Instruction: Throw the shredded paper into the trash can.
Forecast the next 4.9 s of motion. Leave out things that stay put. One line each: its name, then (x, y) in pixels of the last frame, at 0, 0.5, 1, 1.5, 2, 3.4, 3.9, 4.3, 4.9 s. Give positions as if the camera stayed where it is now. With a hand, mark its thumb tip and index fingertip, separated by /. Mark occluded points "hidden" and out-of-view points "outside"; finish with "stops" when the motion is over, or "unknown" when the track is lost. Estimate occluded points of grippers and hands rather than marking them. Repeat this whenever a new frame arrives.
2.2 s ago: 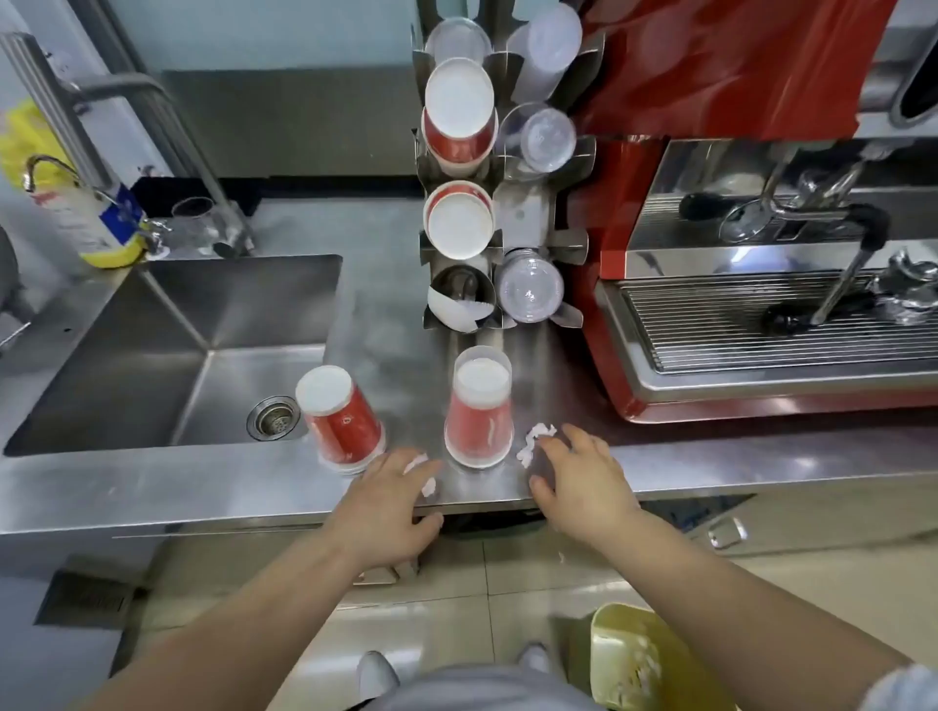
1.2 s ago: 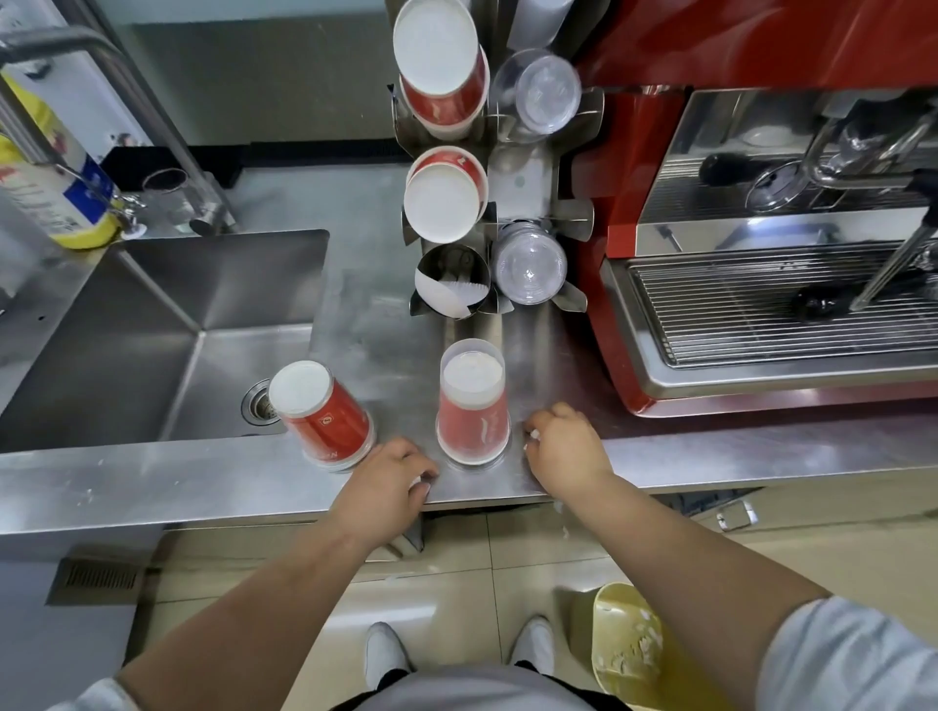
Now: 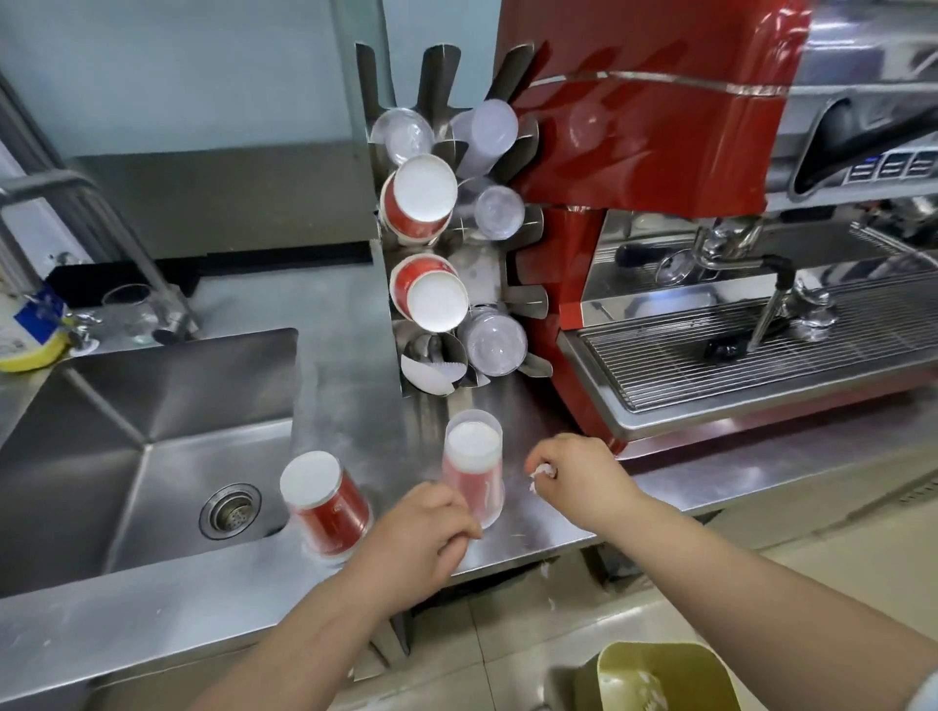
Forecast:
white paper scraps: hidden hidden hidden (702, 463) (931, 634) outside outside hidden hidden
white paper scraps: (541, 474) (511, 393) (511, 372) (799, 453) outside outside outside outside hidden
left hand: (462, 538)/(480, 536) (415, 436)/(433, 435) (428, 407)/(447, 399) (709, 474)/(726, 464) (926, 645)/(916, 631) outside outside outside (663, 686)/(658, 678)
right hand: (540, 475)/(527, 470) (509, 391)/(493, 385) (514, 369)/(492, 360) (801, 450)/(767, 435) outside outside outside outside outside

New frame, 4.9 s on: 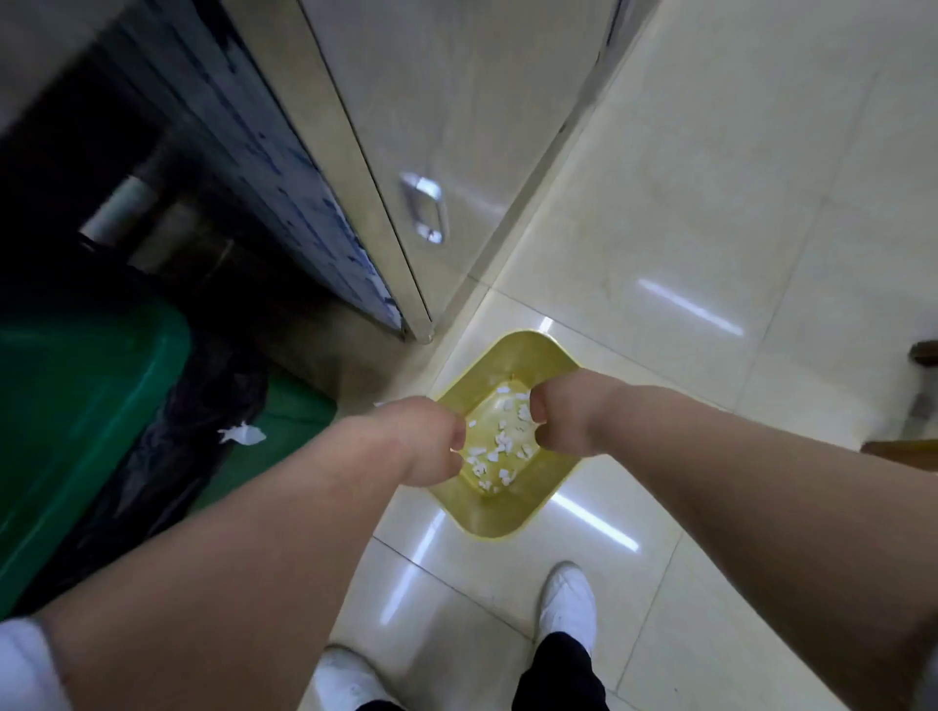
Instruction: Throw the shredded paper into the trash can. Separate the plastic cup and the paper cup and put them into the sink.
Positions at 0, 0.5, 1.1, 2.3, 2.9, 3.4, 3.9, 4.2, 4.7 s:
left hand: (460, 452)/(459, 437) (164, 505)/(248, 424) unknown
right hand: (540, 427)/(541, 418) (581, 379)/(554, 320) unknown

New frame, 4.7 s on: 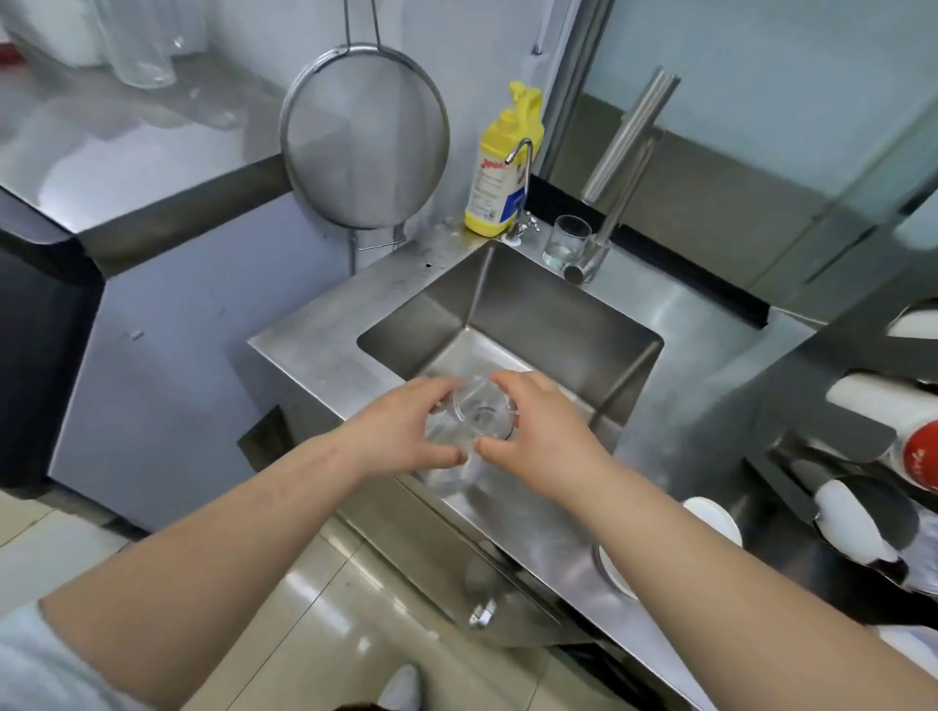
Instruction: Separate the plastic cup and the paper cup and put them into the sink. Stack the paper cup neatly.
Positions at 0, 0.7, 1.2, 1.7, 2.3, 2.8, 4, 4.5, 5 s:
clear plastic cup: (469, 425) (455, 435) (449, 437) (456, 432) stops
red paper cup: (689, 531) (689, 531) (689, 531) (689, 531) (685, 552) (711, 555) (727, 472) (621, 498) (574, 517)
left hand: (462, 454)/(470, 387) (459, 455)/(455, 371) (452, 442)/(454, 348) (594, 405)/(602, 376) (658, 570)/(704, 528) (686, 570)/(722, 516) (688, 491)/(735, 417) (602, 528)/(633, 465) (561, 544)/(578, 479)
right hand: (474, 440)/(486, 372) (470, 438)/(466, 382) (477, 431)/(470, 378) (661, 424)/(659, 410) (719, 575)/(725, 541) (723, 575)/(733, 518) (727, 488)/(770, 413) (626, 522)/(642, 443) (587, 531)/(588, 461)

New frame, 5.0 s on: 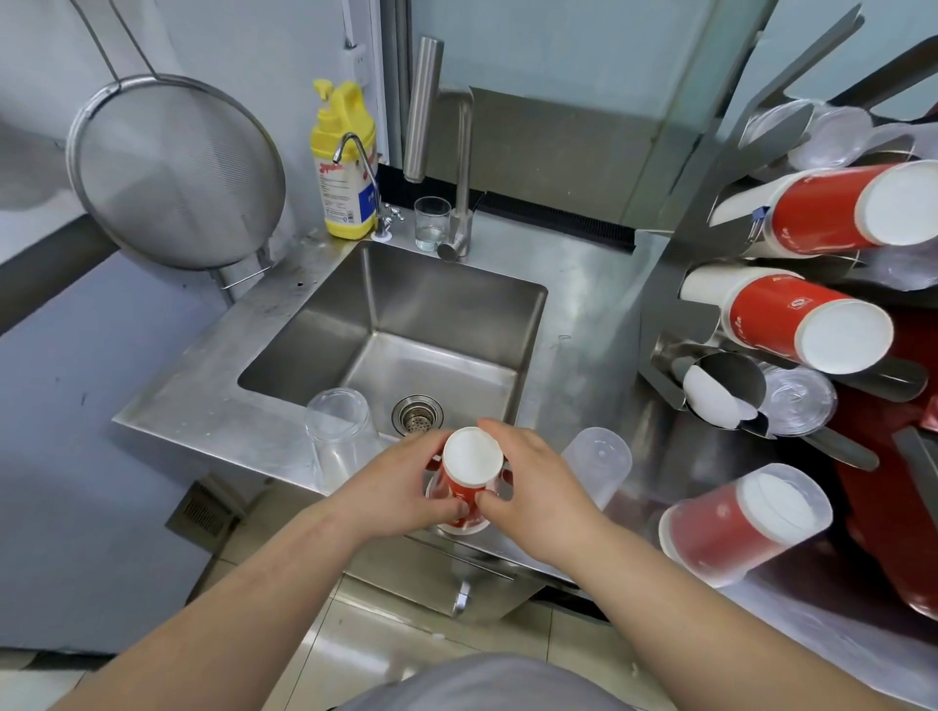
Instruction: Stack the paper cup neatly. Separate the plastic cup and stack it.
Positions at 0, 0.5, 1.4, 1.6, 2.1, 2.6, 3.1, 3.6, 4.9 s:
red paper cup: (469, 478) (471, 479) (567, 491) stops
frosted plastic cup: (744, 523) (744, 523) (744, 523) (744, 523) (763, 521) (765, 519) (818, 528) (799, 526) (886, 512)
red paper cup: (736, 526) (736, 526) (736, 526) (736, 526) (736, 526) (736, 526) (802, 533) (789, 535) (765, 550)
left hand: (467, 508)/(472, 442) (464, 493)/(474, 430) (730, 451)/(734, 413) (779, 500)/(799, 425) (860, 539)/(805, 464) (805, 537)/(811, 464) (867, 535)/(879, 479) (768, 555)/(770, 481) (773, 601)/(747, 516)
right hand: (481, 487)/(468, 422) (486, 481)/(470, 405) (817, 475)/(782, 427) (843, 509)/(820, 445) (804, 556)/(770, 470) (789, 550)/(776, 483) (827, 558)/(813, 484) (825, 561)/(828, 495) (880, 563)/(889, 479)

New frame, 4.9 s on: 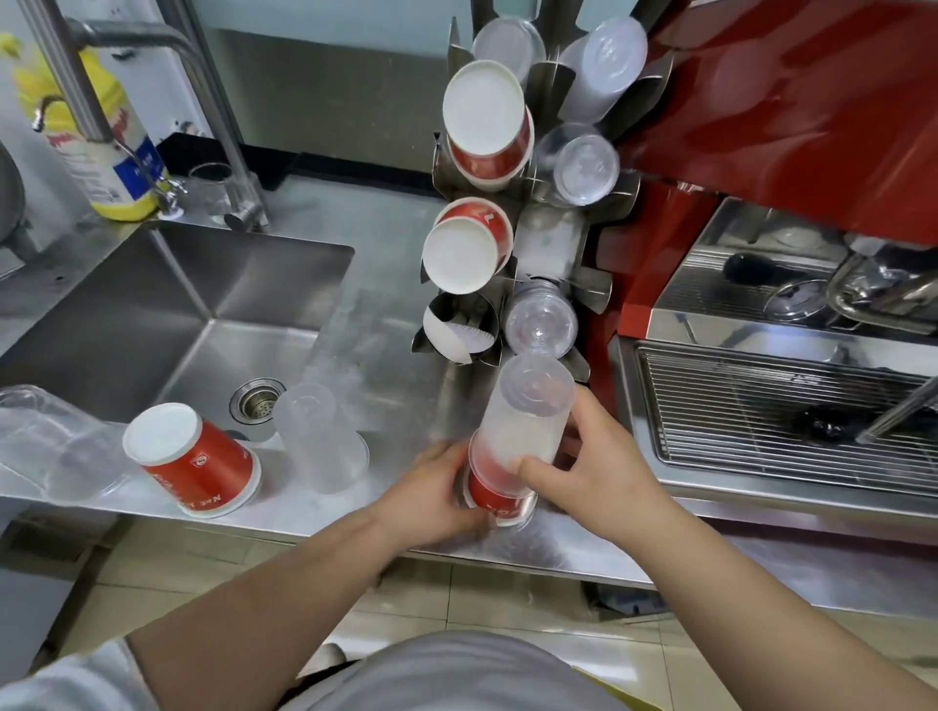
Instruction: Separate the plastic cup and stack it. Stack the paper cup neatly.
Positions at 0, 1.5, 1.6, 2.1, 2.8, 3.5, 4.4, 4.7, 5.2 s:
frosted plastic cup: (523, 418) (254, 361) (265, 367) (313, 411) (334, 428) (332, 411) stops
left hand: (499, 517)/(492, 443) (260, 394)/(254, 326) (260, 396)/(261, 329) (307, 433)/(310, 376) (329, 447)/(326, 394) (342, 391)/(359, 352) (523, 492)/(532, 441) (524, 487)/(534, 425) (511, 483)/(523, 418)
right hand: (514, 467)/(525, 387) (282, 392)/(276, 311) (289, 395)/(283, 316) (335, 439)/(329, 377) (353, 453)/(347, 396) (363, 398)/(366, 368) (511, 510)/(523, 441) (505, 518)/(520, 452) (494, 521)/(512, 445)

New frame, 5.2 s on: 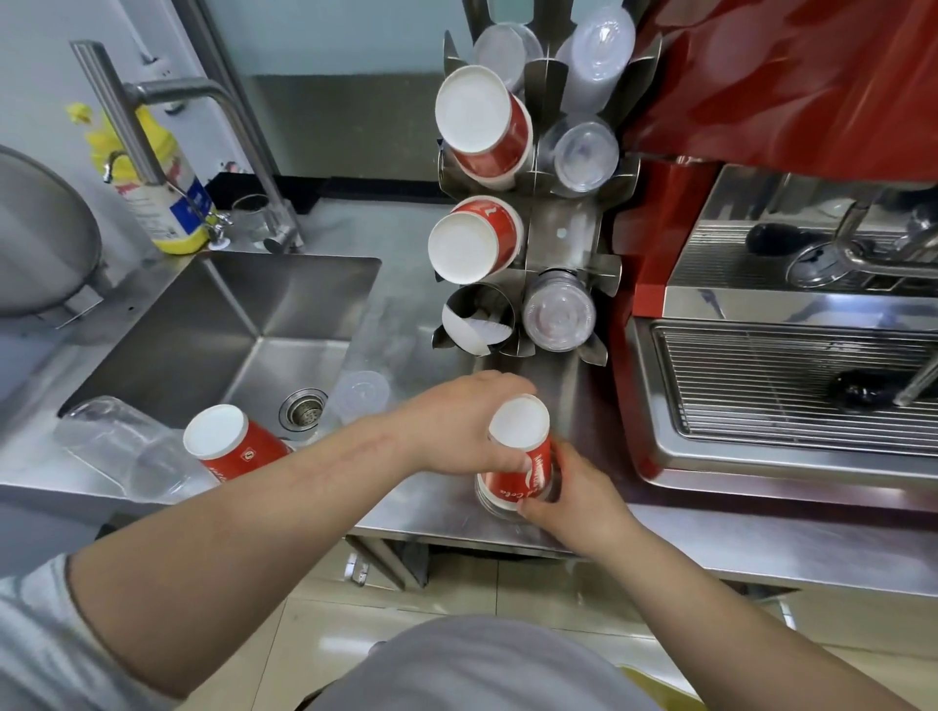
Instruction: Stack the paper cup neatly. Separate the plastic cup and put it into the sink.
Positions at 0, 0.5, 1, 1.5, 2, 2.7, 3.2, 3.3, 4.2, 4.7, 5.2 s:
red paper cup: (516, 452) (514, 454) (517, 428) (528, 398) (416, 376) (86, 371) (144, 414) (156, 421) (207, 457) (208, 457) (177, 461)
left hand: (528, 463)/(538, 402) (528, 459)/(535, 392) (528, 434)/(536, 353) (538, 413)/(550, 316) (423, 390)/(427, 276) (56, 374)/(68, 258) (147, 419)/(138, 333) (158, 429)/(155, 346) (207, 470)/(219, 402) (206, 456)/(228, 397) (226, 403)/(269, 361)
right hand: (519, 504)/(534, 432) (515, 515)/(528, 440) (529, 504)/(538, 421) (521, 470)/(545, 387) (443, 458)/(464, 352) (184, 450)/(179, 354) (196, 469)/(190, 399) (203, 471)/(199, 410) (236, 488)/(247, 434) (252, 474)/(269, 451) (264, 439)/(260, 399)

